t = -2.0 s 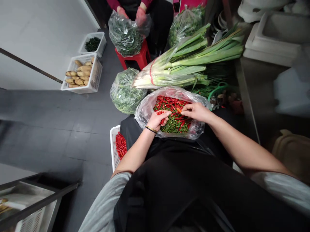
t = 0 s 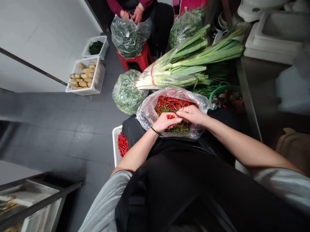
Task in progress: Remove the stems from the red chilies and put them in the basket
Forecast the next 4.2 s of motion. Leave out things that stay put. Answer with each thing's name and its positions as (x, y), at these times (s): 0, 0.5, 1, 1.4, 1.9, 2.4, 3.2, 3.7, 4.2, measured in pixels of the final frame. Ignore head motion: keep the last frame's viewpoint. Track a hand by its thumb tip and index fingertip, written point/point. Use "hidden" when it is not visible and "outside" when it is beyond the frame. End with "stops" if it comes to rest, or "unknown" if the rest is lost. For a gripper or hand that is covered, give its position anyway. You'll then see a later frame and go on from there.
bunch of red chilies: (170, 119) (164, 121) (172, 128) (166, 124) (173, 124) (164, 121) (170, 128) (166, 123) (177, 121)
left hand: (184, 120)/(177, 123) (171, 117)/(169, 119) (180, 131)/(176, 130) (174, 123)/(173, 124) (185, 125)/(179, 127) (173, 118)/(173, 118) (180, 126)/(175, 127) (173, 121)/(173, 122) (183, 123)/(184, 124)
right hand: (175, 113)/(182, 120) (183, 115)/(185, 117) (175, 124)/(181, 131) (183, 115)/(180, 113) (181, 119)/(181, 121) (180, 114)/(181, 114) (176, 122)/(174, 123) (187, 106)/(185, 104) (184, 119)/(188, 122)

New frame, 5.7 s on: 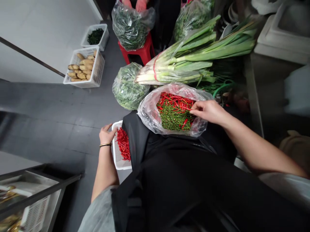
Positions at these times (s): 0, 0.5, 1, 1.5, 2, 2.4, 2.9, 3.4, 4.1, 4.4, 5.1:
bunch of red chilies: hidden (175, 118) (169, 119) (172, 121) (175, 121) (176, 121) (178, 121) (172, 112) (166, 116) (166, 110) (162, 115)
left hand: (117, 127)/(113, 125) (183, 123)/(177, 125) (174, 117)/(177, 119) (177, 119)/(179, 123) (181, 118)/(179, 116) (183, 119)/(182, 120) (182, 123)/(178, 124) (177, 115)/(175, 116) (175, 111)/(173, 116) (174, 109)/(169, 111) (168, 109)/(167, 110)
right hand: (189, 111)/(193, 112) (180, 119)/(185, 124) (182, 115)/(183, 117) (185, 109)/(186, 116) (182, 115)/(183, 115) (193, 109)/(192, 111) (181, 121)/(185, 126) (185, 103)/(188, 104) (176, 105)/(180, 103) (175, 113)/(176, 112) (176, 102)/(183, 105)

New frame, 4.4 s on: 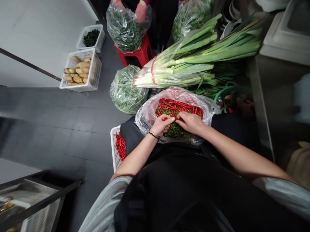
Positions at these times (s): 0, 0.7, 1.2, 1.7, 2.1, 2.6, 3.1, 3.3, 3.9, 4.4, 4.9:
bunch of red chilies: (166, 120) (162, 126) (171, 126) (163, 121) (159, 127) (167, 122) (161, 125) (167, 122) (168, 128) (165, 119) (160, 118)
left hand: (175, 119)/(170, 120) (168, 119)/(167, 120) (182, 125)/(176, 128) (173, 118)/(168, 122) (165, 117)/(163, 123) (176, 119)/(172, 123) (169, 120)/(167, 120) (177, 120)/(173, 121) (175, 125)/(175, 127) (172, 115)/(170, 120) (172, 118)/(168, 118)
right hand: (176, 121)/(176, 120) (177, 109)/(184, 112) (181, 135)/(185, 137) (174, 127)/(174, 132) (176, 128)/(180, 127) (176, 131)/(178, 133) (174, 116)/(177, 116) (175, 124)/(176, 126) (170, 115)/(177, 117) (175, 126)/(174, 128) (172, 106)/(173, 104)

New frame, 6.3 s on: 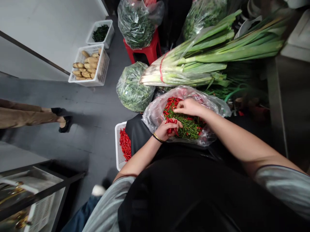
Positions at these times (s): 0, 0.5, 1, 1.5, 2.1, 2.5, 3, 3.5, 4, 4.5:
bunch of red chilies: (171, 126) (173, 118) (180, 129) (177, 129) (175, 122) (180, 130) (171, 124) (166, 121) (167, 119) (173, 118)
left hand: (179, 126)/(179, 128) (185, 121)/(179, 117) (188, 132)/(180, 132) (184, 132)/(182, 132) (187, 123)/(180, 121) (191, 137)/(184, 132) (179, 123)/(174, 122) (174, 121)/(171, 117) (177, 120)/(172, 116) (182, 119)/(177, 115)
right hand: (173, 112)/(177, 112) (184, 107)/(188, 112) (187, 124)/(187, 123) (192, 121)/(191, 117) (194, 113)/(193, 114) (186, 129)/(189, 133) (172, 109)/(175, 113) (186, 117)/(186, 117) (183, 118)/(181, 117) (187, 113)/(188, 117)

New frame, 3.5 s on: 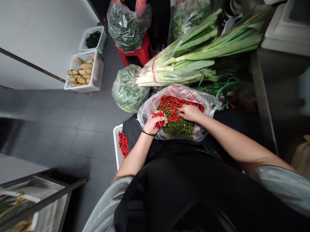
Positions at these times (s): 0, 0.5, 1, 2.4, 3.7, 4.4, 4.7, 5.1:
bunch of red chilies: (159, 119) (160, 116) (165, 115) hidden hidden hidden hidden hidden
bunch of red chilies: hidden hidden hidden hidden hidden (180, 115) (175, 117) (165, 121)
left hand: (166, 118)/(164, 115) (169, 117)/(164, 114) (174, 116)/(169, 112) (158, 119)/(155, 115) (171, 110)/(172, 110) (184, 118)/(182, 118) (184, 137)/(180, 137) (170, 116)/(171, 123)
right hand: (180, 114)/(180, 114) (177, 115)/(175, 114) (179, 110)/(180, 113) (182, 114)/(184, 113) (182, 116)/(183, 115) (181, 121)/(180, 122) (181, 134)/(186, 141) (183, 122)/(185, 118)

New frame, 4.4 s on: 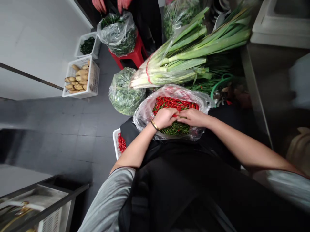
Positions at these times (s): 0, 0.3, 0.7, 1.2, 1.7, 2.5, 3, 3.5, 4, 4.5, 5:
bunch of red chilies: (175, 116) (170, 118) (159, 123) (168, 113) (163, 116) (153, 117) (159, 119) (154, 121) (159, 119) (158, 123) (165, 121)
left hand: (179, 119)/(178, 119) (179, 138)/(176, 139) (163, 119)/(165, 125) (178, 109)/(172, 114) (169, 109)/(170, 115) (161, 113)/(162, 113) (167, 115)/(164, 120) (161, 117)/(160, 115) (168, 116)/(164, 120) (161, 115)/(161, 119) (173, 116)/(171, 119)
right hand: (177, 122)/(177, 123) (176, 135)/(182, 142) (179, 123)/(181, 119) (175, 114)/(175, 116) (174, 120)/(175, 121) (172, 108)/(171, 107) (168, 125)/(172, 131) (167, 108)/(167, 107) (167, 125)/(172, 129) (178, 117)/(179, 116) (176, 126)/(177, 127)

